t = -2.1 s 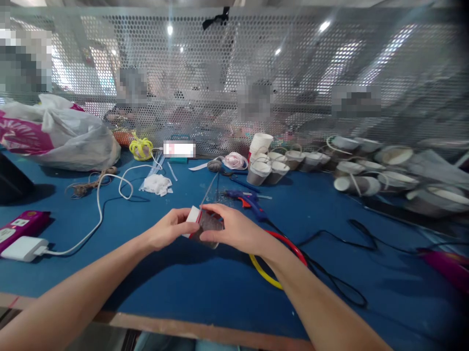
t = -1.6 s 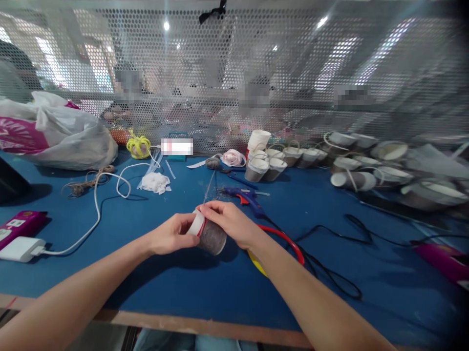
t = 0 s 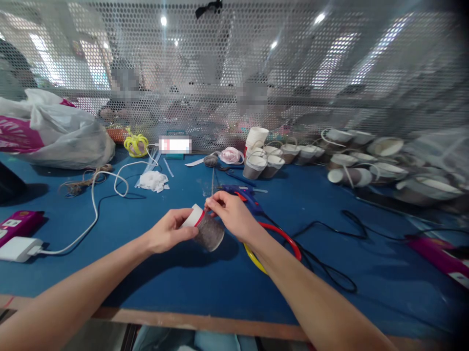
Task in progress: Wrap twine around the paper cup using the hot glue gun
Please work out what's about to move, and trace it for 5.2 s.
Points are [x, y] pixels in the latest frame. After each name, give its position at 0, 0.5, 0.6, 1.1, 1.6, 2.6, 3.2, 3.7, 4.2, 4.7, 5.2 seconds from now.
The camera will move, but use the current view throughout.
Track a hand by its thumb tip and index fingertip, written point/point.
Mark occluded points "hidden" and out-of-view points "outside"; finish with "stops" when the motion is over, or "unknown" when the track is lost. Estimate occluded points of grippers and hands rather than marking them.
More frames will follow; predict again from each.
twine-wrapped paper cup: [207, 230] [206, 232] [206, 232] [202, 238] [204, 247] [199, 234] [192, 218] [192, 221] stops
blue hot glue gun: [248, 196] [248, 196] [248, 196] [248, 196] [246, 190] [243, 184] [243, 190] [230, 213] [227, 218] stops
ball of grey-brown twine: [211, 161] [211, 161] [211, 161] [211, 161] [207, 161] [191, 165] stops
left hand: [200, 231]/[205, 227] [194, 228]/[203, 229] [197, 230]/[204, 229] [200, 223]/[197, 235] [203, 233]/[200, 241] [199, 214]/[195, 231] [188, 199]/[191, 214] [189, 200]/[188, 218] [189, 200]/[192, 216] stops
right hand: [206, 199]/[208, 207] [203, 203]/[206, 211] [203, 203]/[206, 212] [198, 208]/[200, 213] [199, 160]/[193, 161] [248, 195]/[251, 185] [236, 206]/[234, 210] [225, 223]/[232, 239] [223, 227]/[220, 228] [223, 227]/[218, 224] [224, 227]/[221, 230]

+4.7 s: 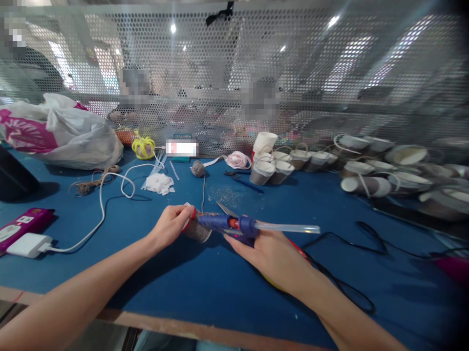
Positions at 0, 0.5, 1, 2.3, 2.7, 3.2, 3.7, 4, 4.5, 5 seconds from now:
twine-wrapped paper cup: [196, 229] [196, 230] [198, 228] [199, 228] [196, 230] [199, 227] [199, 227] [198, 227] [207, 237] [210, 245]
blue hot glue gun: [234, 225] [232, 227] [238, 219] [238, 220] [232, 227] [238, 211] [251, 189] [247, 196] [254, 201] [254, 201]
left hand: [195, 205]/[198, 221] [196, 206]/[199, 222] [195, 208]/[192, 226] [194, 209]/[192, 226] [195, 208]/[195, 224] [195, 208]/[191, 226] [196, 209]/[196, 225] [195, 209]/[189, 227] [202, 221]/[185, 238] [206, 223]/[189, 241]
right hand: [229, 234]/[224, 231] [230, 234]/[226, 237] [232, 229]/[235, 239] [231, 230]/[246, 249] [228, 237]/[229, 244] [229, 223]/[244, 241] [249, 192]/[255, 204] [247, 196]/[255, 205] [212, 197]/[193, 223] [210, 213]/[205, 216]

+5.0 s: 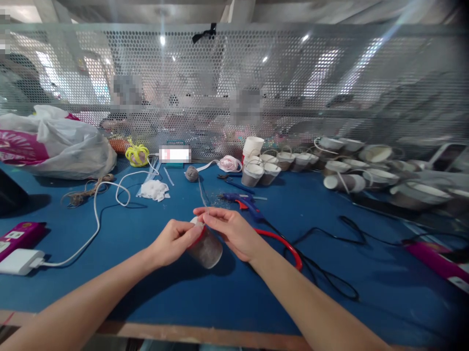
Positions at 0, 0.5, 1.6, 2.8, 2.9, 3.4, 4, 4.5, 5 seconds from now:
twine-wrapped paper cup: [206, 247] [205, 243] [211, 248] [211, 247] [207, 236] [202, 222] [209, 241] stops
left hand: [202, 226]/[186, 245] [200, 221]/[202, 235] [201, 232]/[190, 250] [200, 234]/[188, 253] [194, 227]/[188, 246] [203, 235]/[204, 227] [204, 251]/[199, 251] [205, 249]/[203, 248] [206, 249]/[204, 247]
right hand: [204, 216]/[200, 219] [215, 209]/[213, 215] [208, 212]/[210, 223] [209, 209]/[204, 222] [212, 208]/[198, 224] [200, 227]/[201, 209] [205, 218]/[205, 219] [209, 213]/[211, 217] [211, 213]/[212, 217]

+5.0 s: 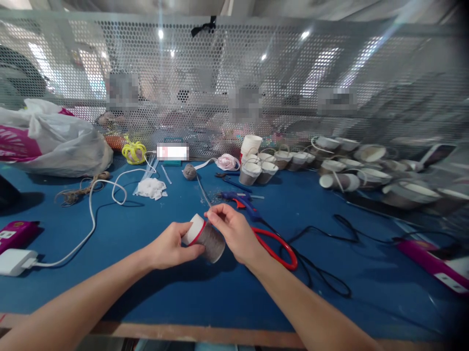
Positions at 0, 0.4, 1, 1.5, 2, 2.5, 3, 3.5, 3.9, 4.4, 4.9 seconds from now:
twine-wrapped paper cup: [207, 240] [207, 239] [205, 237] [204, 258] [199, 239] [195, 229] stops
blue hot glue gun: [242, 200] [242, 200] [242, 200] [242, 200] [236, 197] [242, 188] [241, 210] [233, 224] [233, 223] [233, 226] [234, 218]
left hand: [203, 248]/[201, 246] [202, 250]/[202, 250] [200, 250]/[201, 248] [205, 233]/[184, 249] [196, 215]/[198, 238] [190, 211]/[196, 231] [189, 214]/[193, 234] [187, 214]/[191, 232] [187, 213]/[192, 231] [187, 215]/[190, 234] [187, 216]/[189, 234]
right hand: [208, 212]/[209, 216] [205, 214]/[207, 219] [213, 203]/[197, 216] [195, 221]/[187, 232] [228, 188]/[235, 198] [245, 200]/[246, 189] [234, 224]/[238, 235] [225, 237]/[250, 262] [225, 238]/[248, 261] [225, 238]/[248, 263] [226, 230]/[244, 251]

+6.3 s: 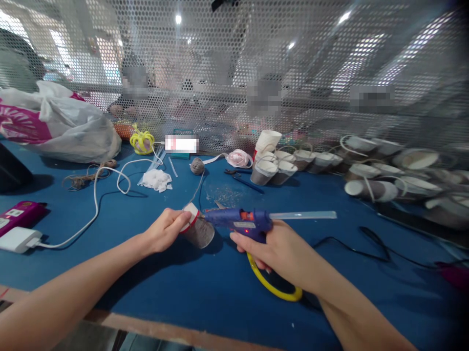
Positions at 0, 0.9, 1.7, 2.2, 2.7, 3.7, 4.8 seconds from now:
twine-wrapped paper cup: [198, 228] [197, 229] [198, 228] [199, 229] [200, 230] [202, 232] [209, 244]
blue hot glue gun: [244, 219] [240, 226] [239, 211] [256, 189] [256, 193] [257, 205] [257, 205]
left hand: [191, 212]/[192, 232] [190, 210]/[192, 230] [191, 211]/[191, 233] [191, 213]/[191, 233] [193, 216]/[186, 236] [197, 220]/[189, 235] [196, 229]/[189, 250]
right hand: [233, 233]/[246, 253] [230, 240]/[250, 268] [229, 222]/[239, 241] [250, 197]/[253, 205] unknown

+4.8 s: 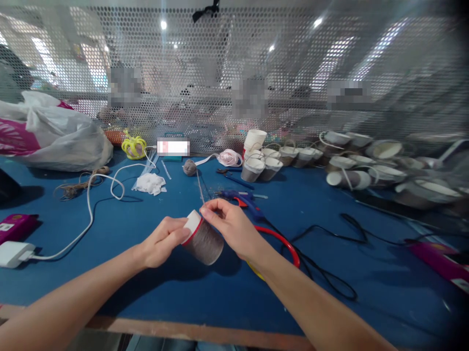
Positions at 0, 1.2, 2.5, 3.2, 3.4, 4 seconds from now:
twine-wrapped paper cup: [204, 240] [202, 234] [198, 234] [206, 244] [209, 254] [206, 248]
left hand: [190, 227]/[185, 248] [196, 236]/[197, 238] [201, 239]/[200, 239] [200, 244]/[200, 250] [203, 252]/[204, 260] [205, 247]/[200, 256]
right hand: [201, 209]/[205, 215] [205, 207]/[207, 215] [204, 212]/[203, 218] [199, 211]/[196, 214] [197, 191]/[190, 191] [179, 178]/[176, 180]

